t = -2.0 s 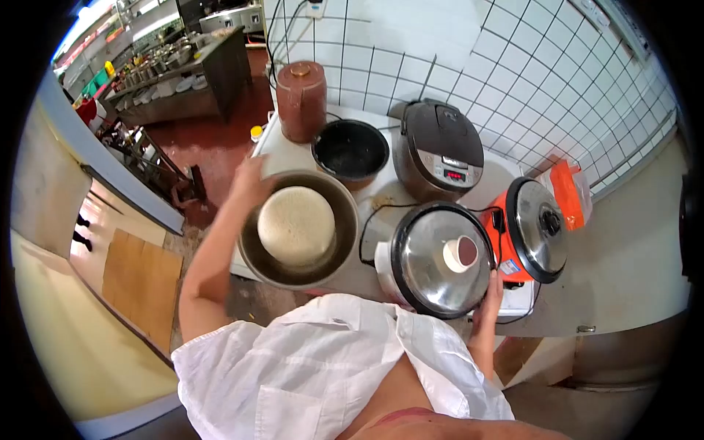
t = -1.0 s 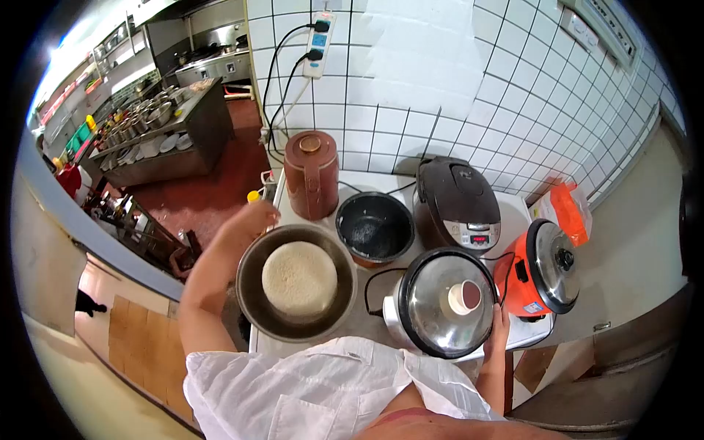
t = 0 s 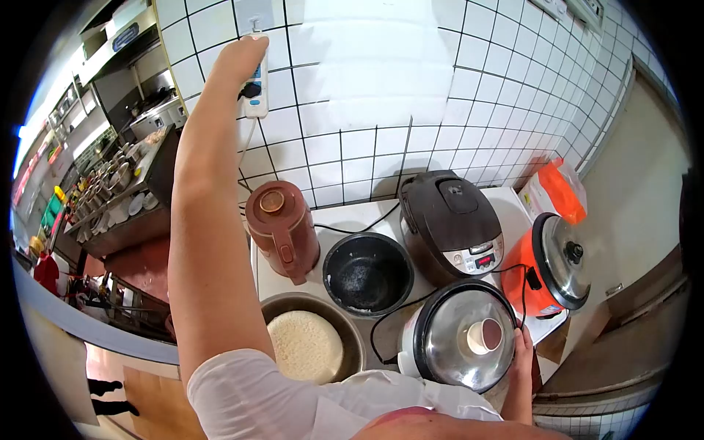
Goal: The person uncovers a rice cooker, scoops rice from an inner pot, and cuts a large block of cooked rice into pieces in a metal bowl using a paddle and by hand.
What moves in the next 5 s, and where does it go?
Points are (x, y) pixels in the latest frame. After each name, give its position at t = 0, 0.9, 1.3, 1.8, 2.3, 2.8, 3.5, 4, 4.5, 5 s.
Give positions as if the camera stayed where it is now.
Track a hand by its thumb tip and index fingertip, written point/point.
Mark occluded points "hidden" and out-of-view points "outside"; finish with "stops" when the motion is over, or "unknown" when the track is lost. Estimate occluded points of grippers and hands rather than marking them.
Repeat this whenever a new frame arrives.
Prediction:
black power plug with cord: hidden (253, 51) (250, 49) (228, 57) (165, 252) hidden hidden hidden hidden hidden
orange rice cooker: (548, 265) (548, 265) (548, 265) (548, 265) (548, 265) (548, 265) (548, 265) (552, 268) (543, 225) (528, 190)
black cooker power cord: (524, 287) (524, 287) (524, 287) (524, 287) (524, 287) (524, 287) (505, 292) (508, 314) stops
left hand: (255, 52)/(256, 49) (263, 56)/(245, 46) (257, 55)/(242, 47) (233, 57)/(224, 42) (175, 250)/(157, 233) (246, 359)/(253, 358) (236, 387)/(223, 372) (345, 422)/(341, 413) (361, 401)/(359, 396) (366, 406)/(363, 400)
right hand: (517, 331)/(514, 320) (517, 331)/(514, 321) (516, 331)/(513, 322) (517, 331)/(513, 321) (518, 331)/(514, 321) (521, 334)/(515, 323) (505, 336)/(506, 331) (581, 298)/(575, 297) (561, 239)/(566, 236) (526, 214)/(526, 210)

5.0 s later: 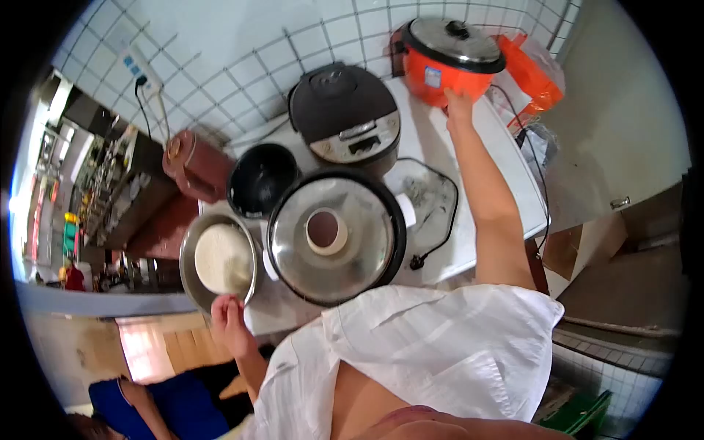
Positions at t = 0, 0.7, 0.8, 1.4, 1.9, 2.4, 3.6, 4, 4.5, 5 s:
steel lid with white knob: (332, 236) (389, 173) (452, 166) (444, 235) (456, 246) stops
large black inner pot: hidden (335, 238) (335, 238) (335, 238) (313, 236) (171, 301) (273, 363) (280, 356) (287, 347) (289, 338)
white rice cooker body: (338, 239) (338, 239) (338, 239) (338, 239) (338, 239) (336, 237) (365, 229) stops
white rice paddle: hidden (301, 281) (301, 281) (301, 281) (301, 281) (301, 281) (270, 371) (284, 364) (276, 341) (273, 350)
left hand: (230, 302)/(227, 296) (271, 275)/(262, 254) (273, 279)/(261, 257) (270, 275)/(268, 263) (254, 267)/(246, 256) (144, 358)/(128, 336) (247, 389)/(234, 370) (249, 370)/(240, 356) (249, 350)/(243, 337) (244, 337)/(245, 324)
right hand: (444, 87)/(450, 84) (388, 174)/(391, 135) (449, 161)/(462, 136) (408, 217)/(420, 206) (390, 217)/(404, 231) (326, 316)/(320, 298) (291, 376)/(293, 369) (296, 355)/(298, 352) (302, 347)/(293, 338) (287, 334)/(288, 331)

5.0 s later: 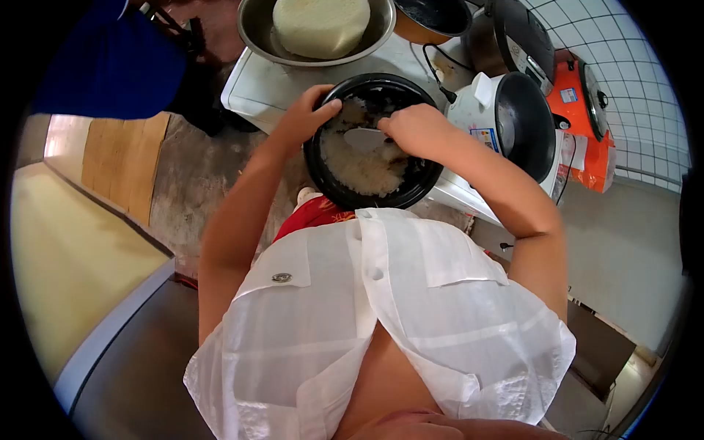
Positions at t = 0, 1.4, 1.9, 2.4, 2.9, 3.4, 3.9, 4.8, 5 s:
white rice paddle: (368, 139) (361, 159) (363, 158) (367, 162) (385, 150) (384, 157) (374, 157) (381, 144) (388, 135)
slab of cooked rice: (363, 164) (363, 164) (361, 173) (368, 179) (365, 170) (363, 169) (358, 166) (366, 160) (366, 148)
left hand: (339, 102)/(336, 92) (323, 122)/(315, 120) (324, 124)/(315, 122) (326, 125)/(317, 123) (326, 123)/(316, 121) (325, 123)/(316, 124) (325, 123)/(314, 126) (319, 119)/(310, 122) (311, 122)/(305, 125)
right hand: (400, 134)/(395, 134) (382, 166)/(379, 166) (381, 164)/(379, 165) (384, 168)/(386, 168) (420, 161)/(420, 161) (414, 160)/(413, 157) (399, 162)/(399, 162) (392, 149)/(390, 149) (396, 140)/(388, 141)

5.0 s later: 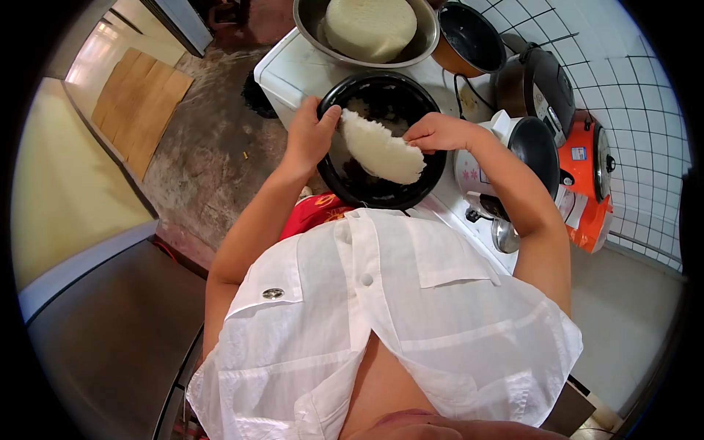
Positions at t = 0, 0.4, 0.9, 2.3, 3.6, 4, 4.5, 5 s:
large black inner pot: (381, 141) (376, 140) (374, 136) (380, 128) stops
white rice paddle: (404, 144) hidden hidden (394, 40) (402, 56) (404, 56) (385, 39) (387, 31)
slab of cooked rice: (382, 147) (396, 123) (388, 123) (366, 29) (371, 35) (371, 36) (361, 24) (335, 43)
left hand: (338, 107)/(331, 110) (329, 102)/(321, 106) (329, 98)/(320, 102) (358, 51)/(356, 37) (393, 59)/(381, 50) (396, 71)/(386, 67) (352, 121)/(354, 115) (350, 135)/(352, 127)
right hand: (412, 148)/(403, 148) (429, 132)/(417, 134) (421, 130)/(414, 134) (401, 41)/(406, 41) (404, 58)/(401, 66) (406, 54)/(402, 64) (412, 33)/(411, 42) (404, 27)/(408, 29)

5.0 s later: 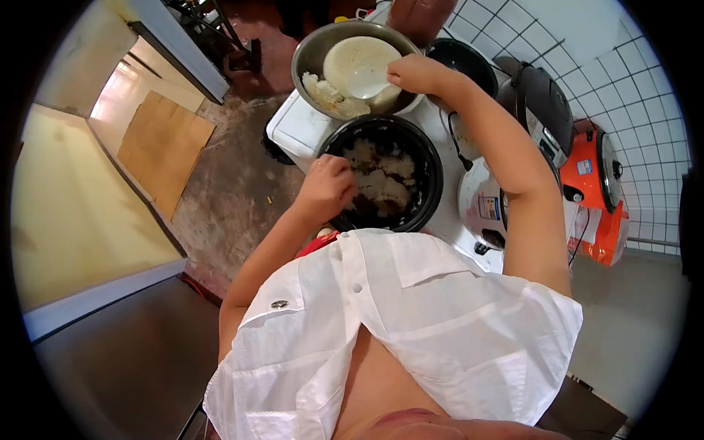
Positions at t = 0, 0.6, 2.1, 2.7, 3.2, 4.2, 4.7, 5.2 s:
white rice paddle: (375, 85) (378, 172) (355, 179) (352, 186) (353, 194) (364, 178) (360, 86) (340, 72)
left hand: (350, 187)/(351, 181) (340, 180)/(357, 164) unknown
right hand: (389, 79)/(395, 79) (404, 175)/(403, 173) (380, 188)/(379, 188) (373, 201)/(371, 202) (375, 206)/(373, 206) (385, 183)/(388, 186) (378, 92)/(377, 89) (361, 80)/(358, 74)

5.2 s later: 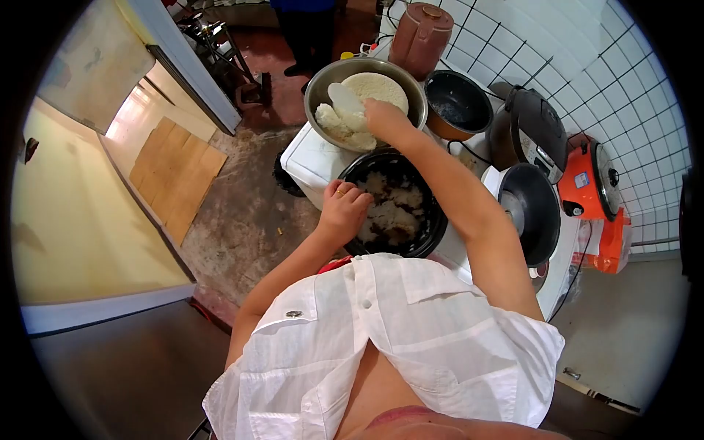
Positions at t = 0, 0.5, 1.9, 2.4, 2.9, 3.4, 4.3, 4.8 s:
large black inner pot: (392, 206) (395, 205) (396, 204) (395, 206) (397, 198) (397, 201) (410, 207) (410, 207)
white rice paddle: (349, 107) (384, 103) (387, 129) (400, 106) (396, 115) stops
left hand: (367, 205)/(370, 200) (355, 200)/(352, 172) (352, 197)/(342, 168) (352, 198)/(336, 168) (354, 194)/(341, 166) (352, 194)/(340, 170) (370, 194)/(360, 172) (368, 192)/(358, 169)
right hand: (367, 114)/(365, 108) (409, 106)/(404, 103) (403, 125)/(404, 126) (418, 103)/(416, 101) (402, 111)/(401, 108) (417, 113)/(414, 113) (414, 125)/(415, 118) (415, 132)/(415, 122)

